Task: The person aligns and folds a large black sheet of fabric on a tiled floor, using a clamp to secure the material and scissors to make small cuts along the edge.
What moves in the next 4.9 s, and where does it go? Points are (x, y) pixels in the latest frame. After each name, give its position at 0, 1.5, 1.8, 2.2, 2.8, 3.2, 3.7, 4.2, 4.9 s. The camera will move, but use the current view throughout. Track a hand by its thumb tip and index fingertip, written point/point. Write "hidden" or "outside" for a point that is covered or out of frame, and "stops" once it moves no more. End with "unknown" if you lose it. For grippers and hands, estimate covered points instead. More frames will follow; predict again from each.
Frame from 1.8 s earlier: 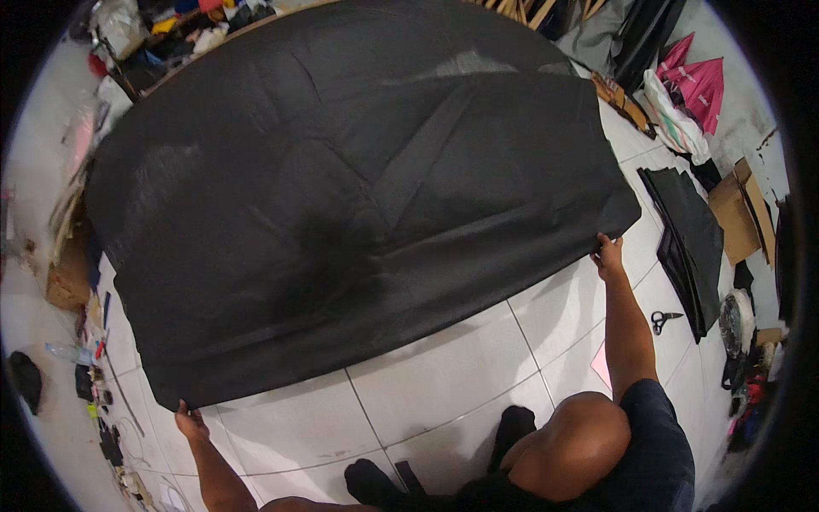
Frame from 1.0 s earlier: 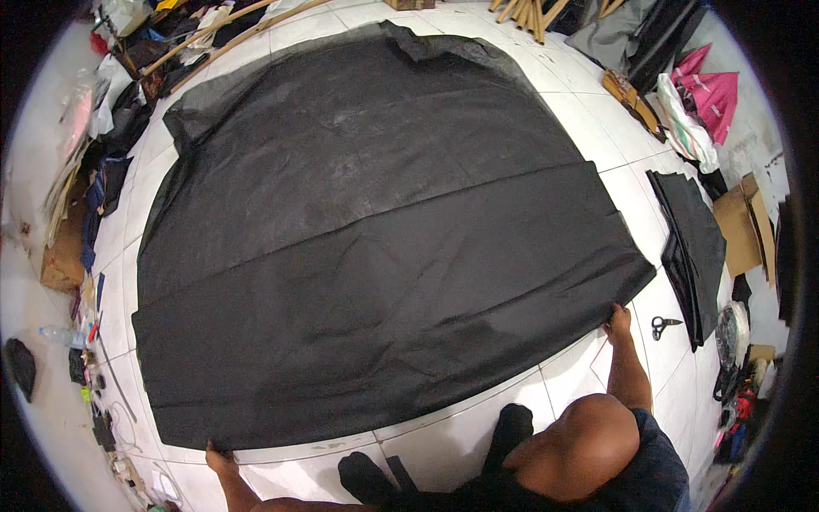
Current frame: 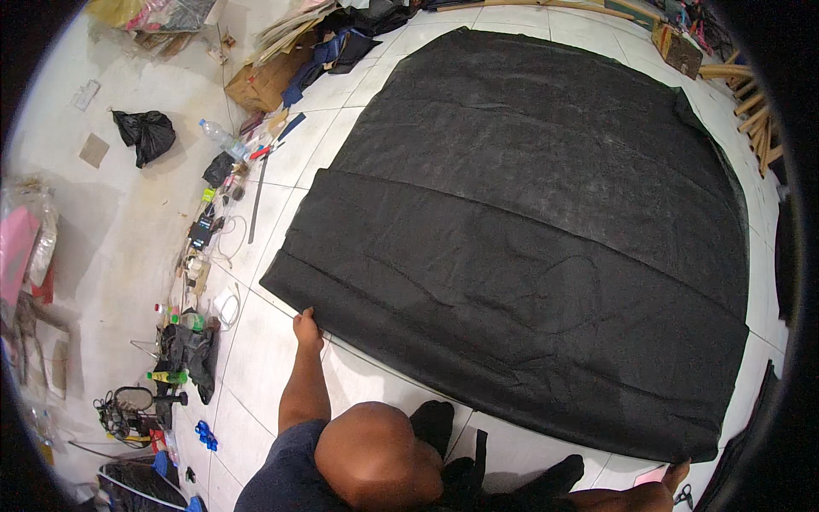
large black fabric sheet: (518, 230) (543, 265) (584, 283) (620, 228) (612, 214) (614, 216) (613, 213) (567, 228) (502, 231)
left hand: (308, 311)/(307, 315) (285, 349)/(290, 348) (248, 281)/(253, 272) (378, 174)/(362, 150) (451, 239)/(446, 207) (427, 227)/(411, 204) (370, 209)/(374, 209) (341, 271)/(346, 268) (299, 271)/(296, 271)

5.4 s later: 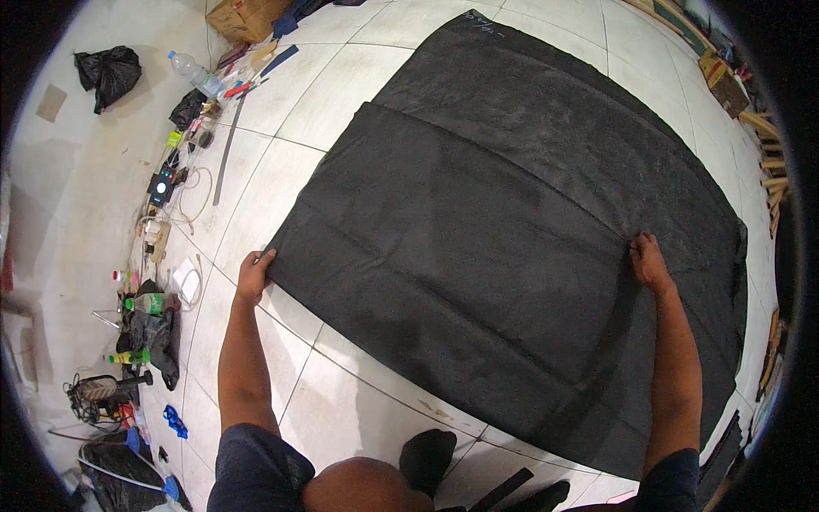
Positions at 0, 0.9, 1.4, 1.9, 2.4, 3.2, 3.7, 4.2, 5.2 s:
large black fabric sheet: (512, 237) (568, 257) (643, 328) (652, 351) (649, 346) (633, 319) hidden (694, 273) (624, 304)
left hand: (272, 253)/(270, 259) (325, 320)/(336, 312) (395, 269)/(382, 240) (548, 325)/(548, 299) (480, 292)/(471, 276) (283, 248)/(287, 248) outside (301, 180)/(298, 165) (308, 285)/(312, 286)
right hand: (632, 252)/(635, 244) (642, 440)/(648, 440) (628, 482)/(625, 477) (646, 483)/(644, 487) (645, 490)/(640, 501) (672, 468)/(671, 464) unknown

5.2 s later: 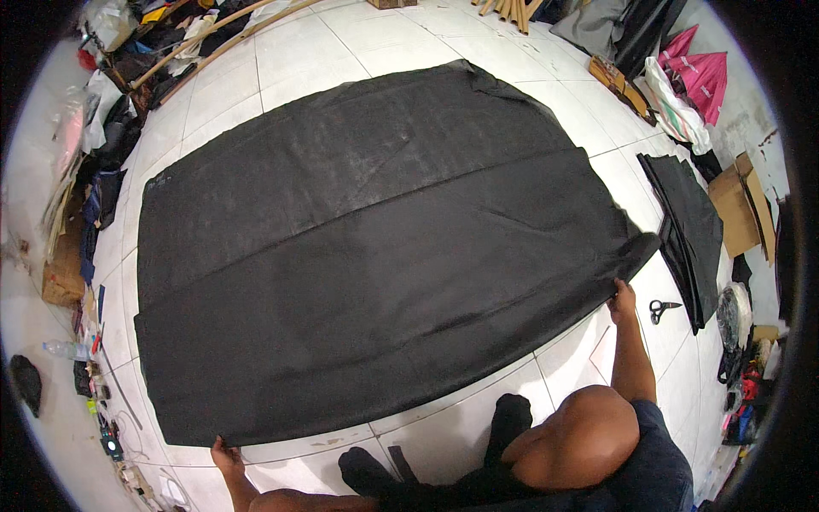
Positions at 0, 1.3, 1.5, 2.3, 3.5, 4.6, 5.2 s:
large black fabric sheet: (377, 250) (364, 240) (362, 234) (334, 237) (436, 284) (461, 253) (440, 281)
left hand: (212, 433)/(216, 432) (263, 375)/(232, 353) (260, 356)/(234, 339) (196, 354)/(201, 351) (196, 397)/(178, 394) (457, 229)/(435, 202) unknown
right hand: (618, 278)/(619, 277) (516, 292)/(526, 252) (501, 266)/(510, 230) (571, 218)/(563, 220) (612, 292)/(605, 295) (559, 175)/(556, 177) (555, 179)/(571, 173)

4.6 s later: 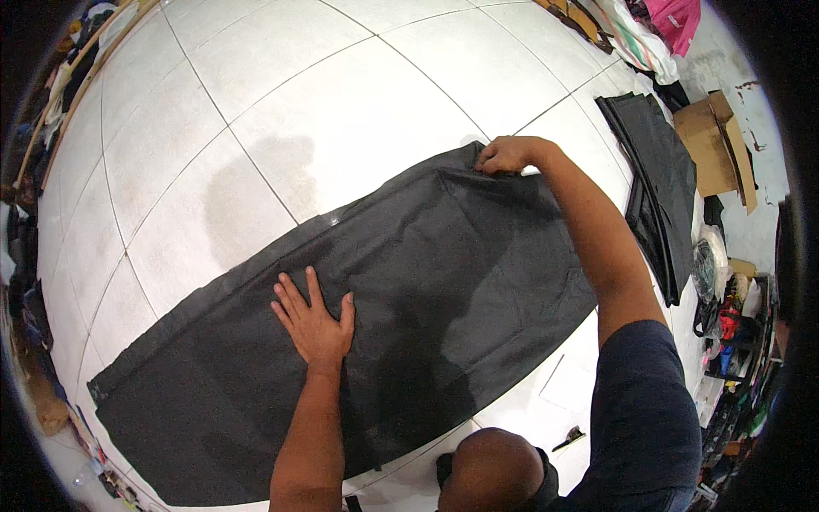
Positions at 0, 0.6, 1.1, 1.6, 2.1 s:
large black fabric sheet: (358, 326) (352, 333) (363, 335) (263, 404) (263, 404)
right hand: (491, 167)/(488, 164) (486, 165)/(509, 145) (551, 106)/(553, 99) (456, 344)/(464, 319) (174, 436)/(142, 405)

